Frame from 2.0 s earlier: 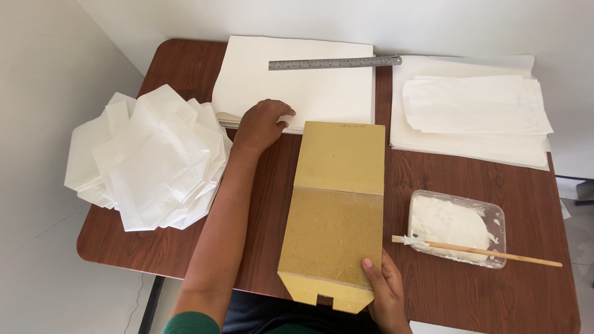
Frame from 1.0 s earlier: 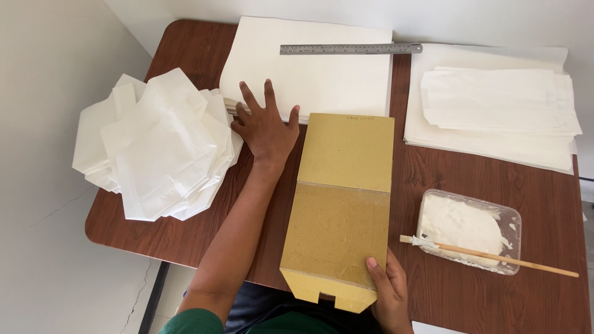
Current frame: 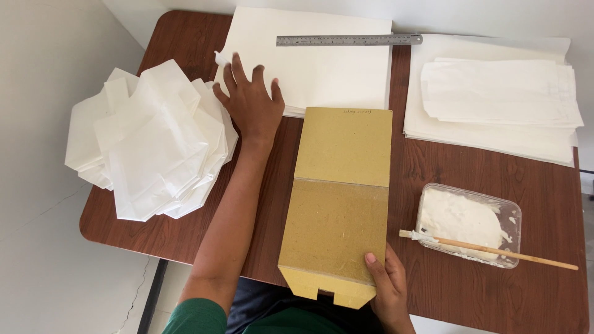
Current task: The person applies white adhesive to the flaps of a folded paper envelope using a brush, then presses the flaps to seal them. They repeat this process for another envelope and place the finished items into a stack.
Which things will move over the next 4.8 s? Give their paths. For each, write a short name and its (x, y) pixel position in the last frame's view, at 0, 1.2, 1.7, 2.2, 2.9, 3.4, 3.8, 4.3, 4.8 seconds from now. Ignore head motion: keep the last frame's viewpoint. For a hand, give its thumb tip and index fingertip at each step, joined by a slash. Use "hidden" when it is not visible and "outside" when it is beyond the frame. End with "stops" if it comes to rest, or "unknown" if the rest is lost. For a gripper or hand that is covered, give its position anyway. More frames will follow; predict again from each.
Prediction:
yellow cardboard template: (340, 199) (342, 203) (341, 203) (347, 189) (375, 141) (397, 197) (467, 275) (329, 166) (346, 163)
white paper sheet: (307, 61) (312, 67) hidden hidden (305, 178) (306, 180) (290, 194) (261, 194) (302, 198)
steel ruler: (349, 40) (349, 40) (360, 40) (378, 41) hidden hidden hidden hidden hidden
left hand: (272, 81)/(259, 70) (281, 21)/(286, 20) unknown
right hand: (369, 255)/(360, 237) (373, 259)/(360, 238) (372, 257)/(359, 237) (383, 259)/(370, 236) (372, 250)/(362, 252) (398, 272)/(389, 264) outside (382, 238)/(381, 213) (379, 215)/(369, 205)

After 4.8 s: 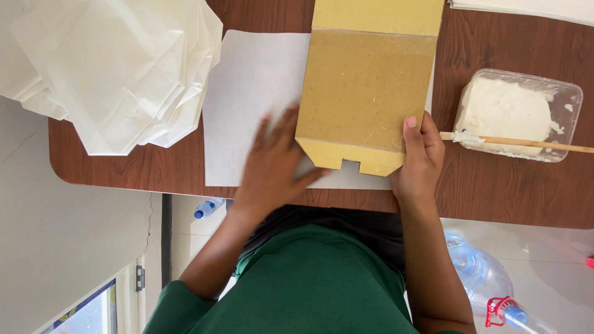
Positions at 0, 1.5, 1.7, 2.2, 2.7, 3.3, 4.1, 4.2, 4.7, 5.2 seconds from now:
yellow cardboard template: (371, 56) (362, 60) (363, 60) (364, 59) (364, 57) (360, 54) (349, 56) stops
white paper sheet: (316, 109) (330, 107) stops
left hand: (332, 172)/(320, 124) (296, 141)/(295, 108) (291, 143)/(295, 108) (292, 146)/(303, 107) (293, 144)/(301, 106) (294, 143)/(290, 110) (285, 136)/(283, 106) stops
right hand: (414, 120)/(400, 110) (352, 157)/(353, 123) (353, 158)/(353, 122) (355, 158)/(351, 128) (355, 160)/(356, 127) (361, 162)/(350, 135) (361, 163)/(339, 139) (360, 164)/(340, 139) (355, 160)/(344, 134) (354, 162)/(343, 136)

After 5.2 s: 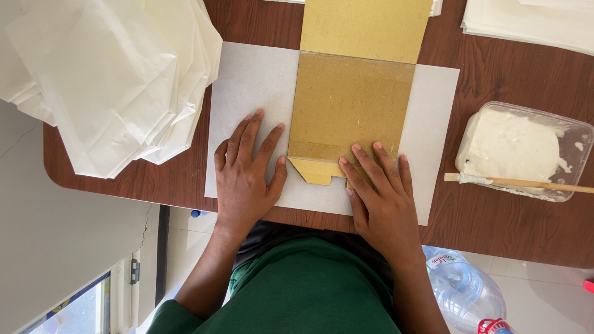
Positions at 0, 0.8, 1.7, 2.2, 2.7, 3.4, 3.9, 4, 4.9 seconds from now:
white paper sheet: (327, 133) (327, 133) (359, 141) (359, 143) (360, 144) (360, 145) (359, 144) (358, 145) (351, 147)
left hand: (283, 156)/(281, 125) (245, 186)/(215, 159) (320, 203)/(337, 190) (327, 203)/(344, 199) (343, 223)/(346, 200) (348, 171)/(376, 106) (351, 177)/(380, 104) (351, 179)/(380, 104) (347, 104)/(367, 98)
right hand: (352, 187)/(342, 161) (353, 189)/(344, 162) (376, 198)/(370, 151) (367, 192)/(359, 154) (371, 193)/(351, 161) (375, 193)/(357, 163) (380, 198)/(366, 157) (381, 197)/(367, 157) (322, 206)/(312, 172)

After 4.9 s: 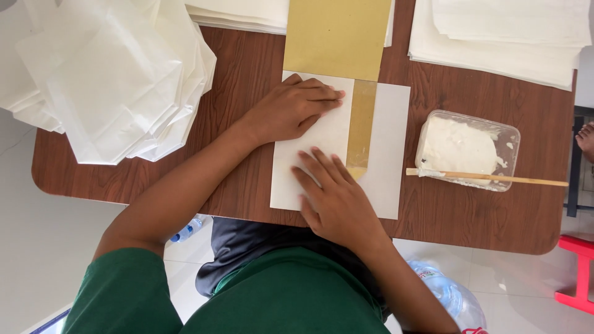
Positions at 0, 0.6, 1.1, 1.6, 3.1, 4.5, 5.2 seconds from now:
white paper sheet: (327, 147) (323, 149) (327, 146) (327, 144) (315, 144) stops
left hand: (322, 112)/(338, 106) (325, 115)/(338, 106) (325, 172)/(340, 104) (324, 174)/(341, 100) (323, 168)/(336, 107) (327, 164)/(336, 106) (328, 165)/(342, 108)
right hand: (304, 199)/(294, 168) (264, 269)/(260, 206) (380, 210)/(403, 191) (354, 209)/(385, 180) (366, 172)/(390, 144) (341, 128)/(343, 134) (330, 132)/(346, 142)

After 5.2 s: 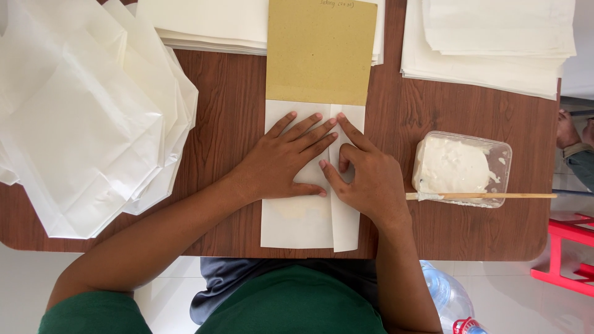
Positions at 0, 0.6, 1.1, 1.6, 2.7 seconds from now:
left hand: (327, 195)/(339, 135) (317, 163)/(332, 140) (317, 151)/(328, 139) (314, 146)/(324, 138) (308, 134)/(322, 130)
right hand: (329, 164)/(346, 174) (340, 187)/(339, 189) (320, 263)/(320, 226) (339, 213)/(328, 202) (312, 286)/(308, 238)

